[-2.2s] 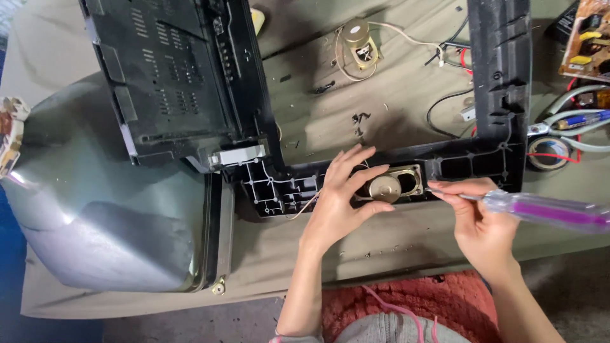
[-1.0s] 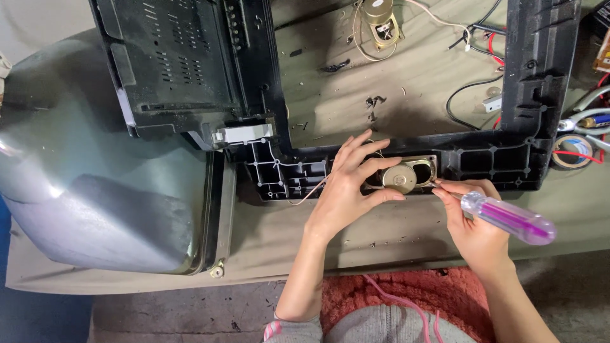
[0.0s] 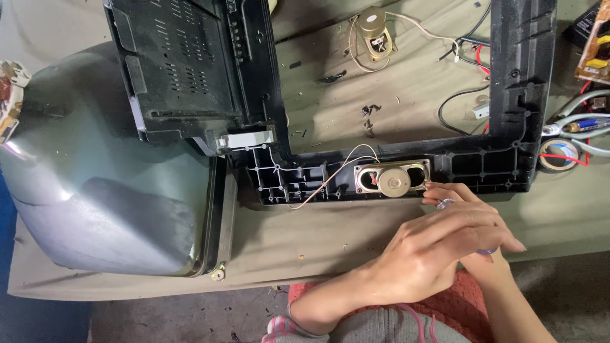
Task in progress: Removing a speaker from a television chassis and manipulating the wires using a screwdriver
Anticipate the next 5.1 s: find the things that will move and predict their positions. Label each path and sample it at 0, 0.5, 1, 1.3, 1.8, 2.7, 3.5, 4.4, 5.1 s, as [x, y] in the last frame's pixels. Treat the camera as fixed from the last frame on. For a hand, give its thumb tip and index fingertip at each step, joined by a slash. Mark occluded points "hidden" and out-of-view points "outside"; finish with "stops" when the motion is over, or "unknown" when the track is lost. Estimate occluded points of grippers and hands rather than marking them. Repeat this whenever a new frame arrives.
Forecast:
purple-handled screwdriver: [456, 215] [454, 214] [463, 233] [468, 230] [450, 227] [428, 218] [389, 169] [483, 184] [481, 188]
left hand: [448, 234]/[506, 242] [475, 238]/[505, 233] [469, 250]/[520, 250] [481, 239]/[506, 233] [465, 246]/[495, 214] [441, 244]/[493, 200] [412, 174]/[378, 149] [425, 176]/[436, 162] [421, 172]/[432, 162]
right hand: [447, 206]/[429, 199] [442, 203]/[428, 192] [438, 215]/[425, 203] [449, 223]/[440, 194] [460, 218]/[459, 219] [433, 207]/[423, 198] [406, 206]/[411, 170] [469, 182]/[462, 180] [468, 186]/[460, 183]

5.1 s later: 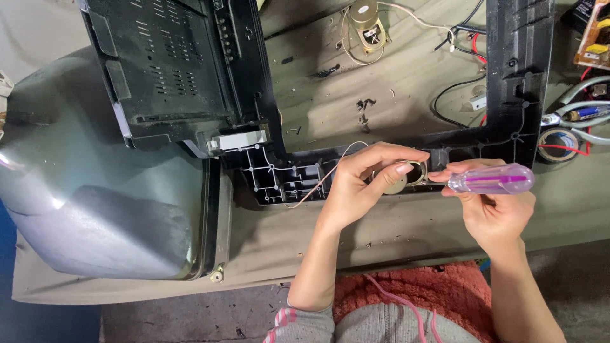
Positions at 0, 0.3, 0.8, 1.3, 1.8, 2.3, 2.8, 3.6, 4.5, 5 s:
purple-handled screwdriver: [472, 181] [457, 189] [442, 179] [486, 205] [485, 204] [474, 216] [466, 205] [436, 188] [414, 178] [441, 184]
left hand: [408, 167]/[420, 157] [407, 168]/[419, 157] [451, 200]/[481, 152] [513, 228]/[554, 224] [535, 245]/[554, 219] [530, 237]/[544, 228] [500, 240]/[506, 210] [410, 184]/[439, 173] [431, 207]/[414, 165] [433, 190]/[448, 169]
right hand: [458, 179]/[451, 176] [453, 181]/[445, 176] [452, 182]/[447, 175] [491, 191]/[494, 195] [508, 193]/[504, 194] [449, 202]/[440, 196] [497, 216]/[455, 175] [429, 181]/[441, 193] [424, 183]/[423, 178] [448, 189]/[441, 189]

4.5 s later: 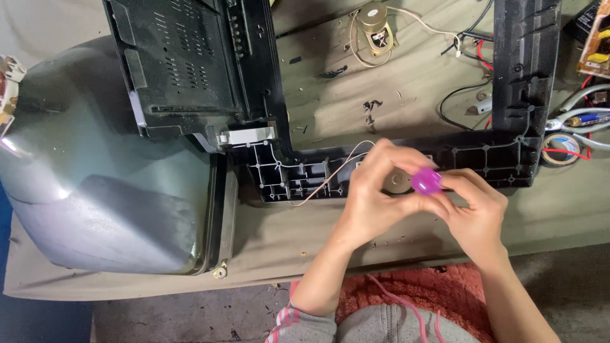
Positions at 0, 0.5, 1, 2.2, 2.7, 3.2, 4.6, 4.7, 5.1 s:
purple-handled screwdriver: [426, 181] [451, 187] [451, 193] [439, 199] [418, 184] [336, 144] [318, 137] stops
left hand: [447, 209]/[431, 167] [448, 192]/[464, 172] [457, 210]/[471, 176] [453, 225]/[464, 169] [435, 206]/[431, 165] [328, 143]/[303, 118] [285, 139]/[282, 114] stops
right hand: [433, 186]/[433, 182] [455, 194]/[448, 194] [445, 196]/[441, 191] [432, 197]/[432, 184] [433, 193]/[427, 175] [429, 185]/[445, 182] [429, 185]/[438, 184] [432, 187]/[437, 184] [433, 189]/[438, 185]

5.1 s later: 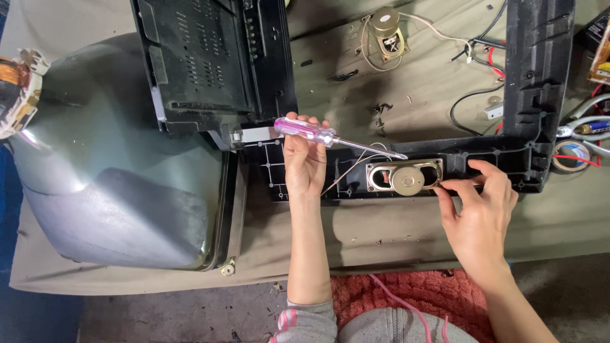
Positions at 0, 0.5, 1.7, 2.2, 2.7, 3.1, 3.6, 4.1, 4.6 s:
purple-handled screwdriver: [329, 137] [329, 137] [327, 142] [326, 183] [400, 256] [395, 245] [386, 240] [393, 238] [389, 226]
small dark screw: [437, 186] [437, 185] hidden [422, 118] stops
left hand: [296, 139]/[294, 116] [295, 140]/[294, 116] [294, 140]/[294, 116] [340, 193]/[332, 161] [424, 310]/[446, 302] [423, 288]/[437, 283] [410, 272]/[420, 267] [396, 250]/[403, 240] [387, 223]/[429, 195]
right hand: [440, 189]/[446, 186] [439, 190]/[444, 183] [438, 123]/[444, 111] [389, 209]/[386, 179] [374, 226]/[371, 214] [373, 212]/[367, 207] [371, 206]/[366, 203] [369, 207]/[366, 204] [376, 198]/[375, 192]

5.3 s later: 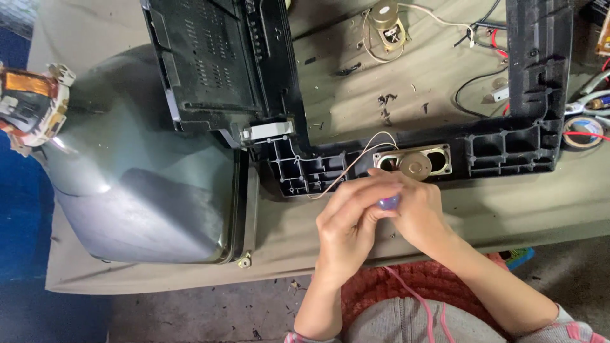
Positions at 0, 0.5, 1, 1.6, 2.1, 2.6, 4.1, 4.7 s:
purple-handled screwdriver: [388, 200] [387, 211] [380, 214] [377, 226] [365, 226] [352, 221] [339, 196] [270, 202]
left hand: [399, 207]/[400, 187] [400, 216]/[402, 192] [387, 229]/[400, 192] [382, 230]/[398, 207] [378, 242]/[392, 216] [378, 252]/[376, 205] [359, 214]/[339, 185] [237, 188]/[254, 172]
right hand: [375, 193]/[376, 181] [388, 185]/[383, 190] [400, 189]/[399, 209] [384, 192]/[376, 180] [382, 190]/[374, 182] [380, 184]/[376, 187] [372, 182]/[369, 180] [371, 184]/[373, 180]

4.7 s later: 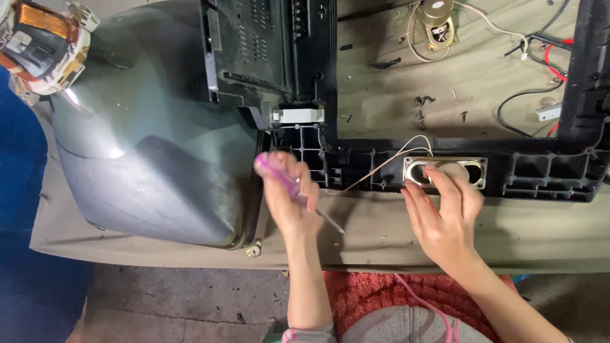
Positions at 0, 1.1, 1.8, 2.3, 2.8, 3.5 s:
purple-handled screwdriver: [297, 192] [335, 190] [475, 224] outside outside [528, 254]
oval metal speaker with wire: [445, 172] [445, 172] [445, 172] [455, 180] [358, 179] [288, 240]
left hand: [266, 173]/[284, 158] [323, 168]/[344, 153] [491, 245]/[510, 201] [504, 206]/[511, 170] [353, 176]/[390, 151] [279, 225]/[319, 231]
right hand: [407, 188]/[411, 184] [456, 119]/[470, 90] [435, 242]/[431, 242] [538, 243]/[540, 238] [567, 249]/[565, 244] [484, 231]/[466, 226]

